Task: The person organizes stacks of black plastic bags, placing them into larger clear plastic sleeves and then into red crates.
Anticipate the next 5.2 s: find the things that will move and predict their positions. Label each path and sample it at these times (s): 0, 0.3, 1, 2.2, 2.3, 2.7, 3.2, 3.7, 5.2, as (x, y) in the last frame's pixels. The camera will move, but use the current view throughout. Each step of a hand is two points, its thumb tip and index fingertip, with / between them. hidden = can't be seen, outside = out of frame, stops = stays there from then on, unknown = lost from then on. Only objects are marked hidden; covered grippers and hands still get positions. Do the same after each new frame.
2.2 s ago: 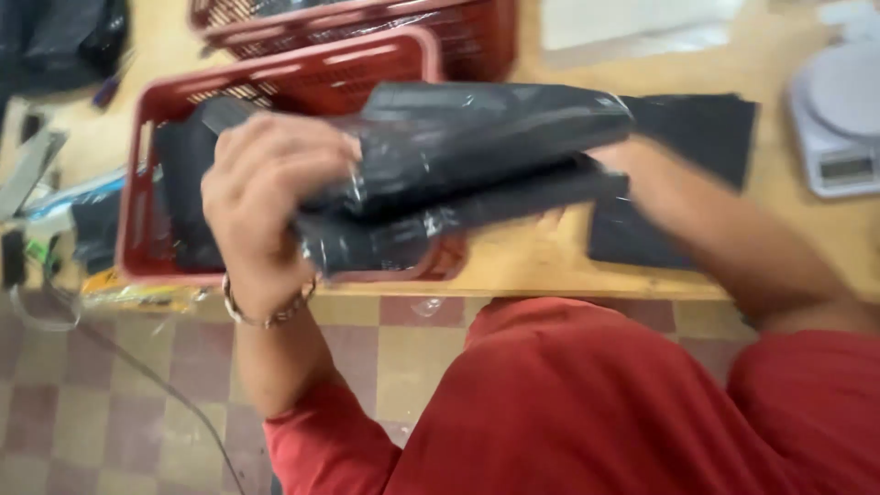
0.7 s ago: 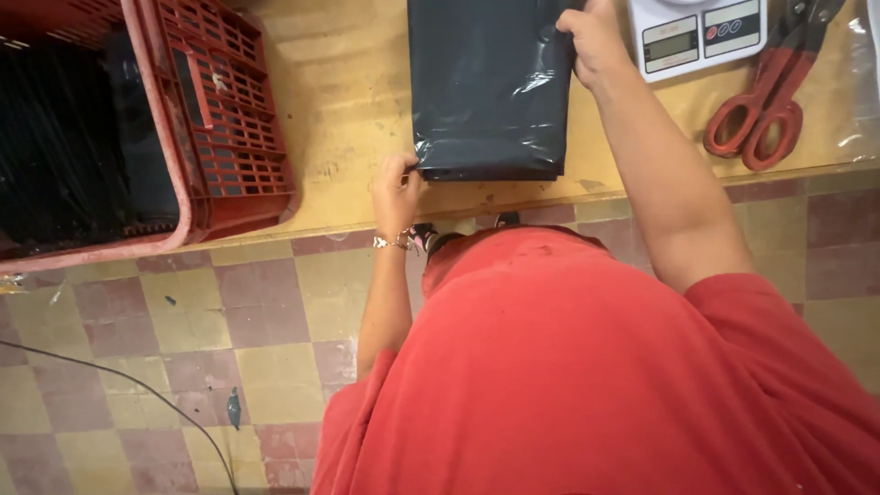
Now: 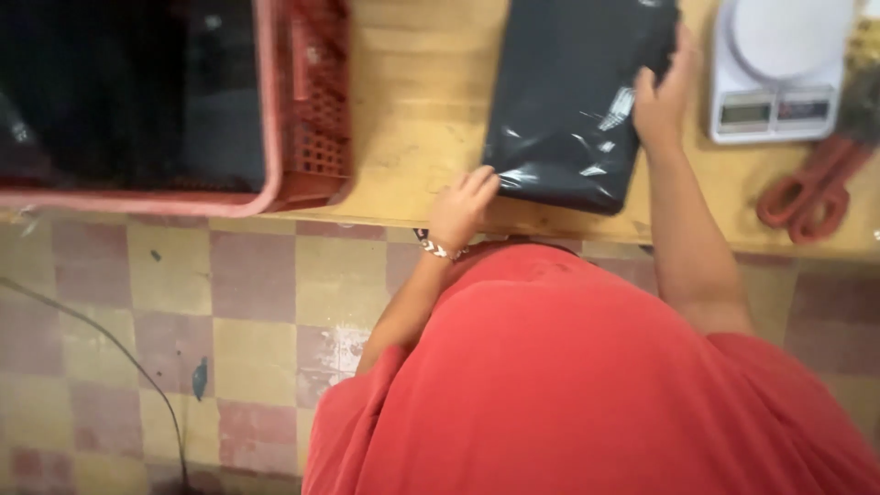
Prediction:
stack of black plastic bags: (577, 96) (601, 89) (601, 89) hidden hidden hidden hidden hidden hidden
stack of black plastic bags: (223, 96) (223, 96) (280, 71) (518, 113) (571, 86) (597, 90) (593, 92) (580, 100) (597, 113)
left hand: (479, 194)/(496, 180) (282, 165)/(278, 183) (259, 185)/(281, 138) (491, 304)/(521, 286) (537, 261)/(566, 239) (543, 188)/(550, 161) (512, 182)/(512, 155) (495, 166)/(483, 159) (517, 131)/(510, 133)
right hand: (650, 71)/(681, 23) (674, 79)/(697, 68) (477, 100)/(475, 73) (553, 82)/(496, 102) (589, 72)/(541, 87) (672, 53)/(668, 39) (654, 156)/(667, 130) (634, 189)/(644, 171) (651, 181)/(628, 208)

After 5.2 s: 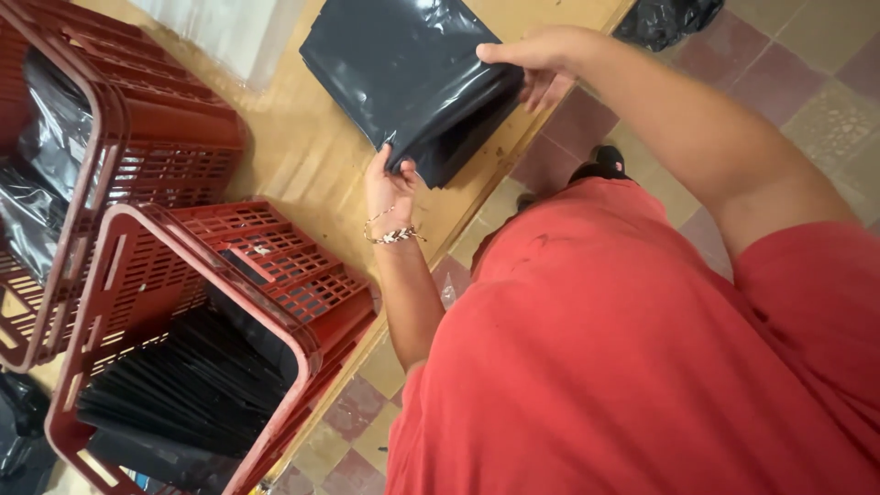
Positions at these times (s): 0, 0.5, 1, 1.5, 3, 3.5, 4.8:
stack of black plastic bags: (406, 71) (410, 72) (414, 70) (415, 69) (417, 134) (424, 116) (424, 116)
left hand: (389, 145)/(389, 150) (411, 156)/(410, 154) (405, 158)/(403, 169) (412, 160)/(406, 146) (366, 147)/(358, 170) (335, 117)/(321, 127) outside
right hand: (476, 57)/(505, 84) (496, 76)/(504, 58) (490, 74)/(517, 64) (493, 75)/(497, 59) outside outside outside

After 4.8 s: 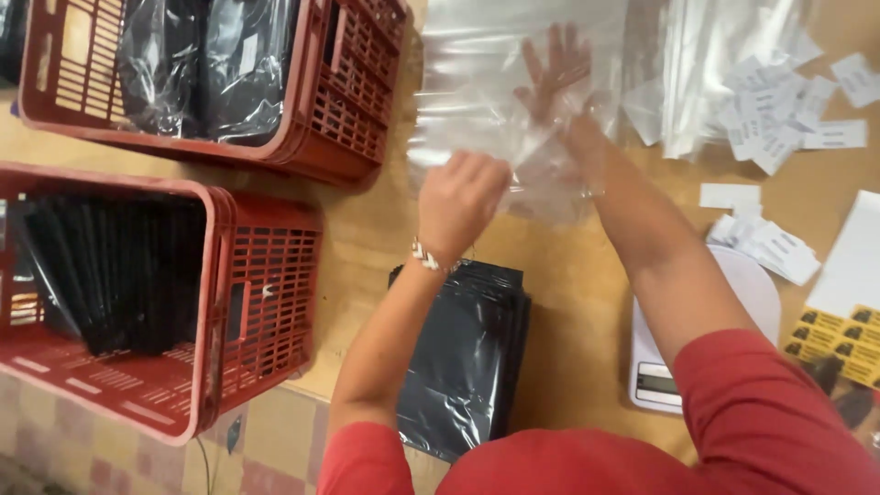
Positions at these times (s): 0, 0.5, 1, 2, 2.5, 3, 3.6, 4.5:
clear plastic sleeve: (512, 117) (481, 137) (457, 186) (422, 355) (408, 344) (393, 314) (464, 232) (483, 222)
left hand: (495, 164)/(498, 176) (460, 205)/(467, 218) (459, 219)/(455, 217) (413, 355)/(398, 343) (350, 314)/(335, 324) (356, 310)/(345, 311) (390, 260)/(406, 266) (424, 259)/(423, 256)
right hand: (513, 87)/(524, 42) (578, 37)/(583, 18) (485, 214)/(496, 211) (460, 354)/(495, 360) (516, 327)/(520, 333) (532, 286)/(545, 301) (532, 267)/(531, 250) (521, 261)/(522, 255)

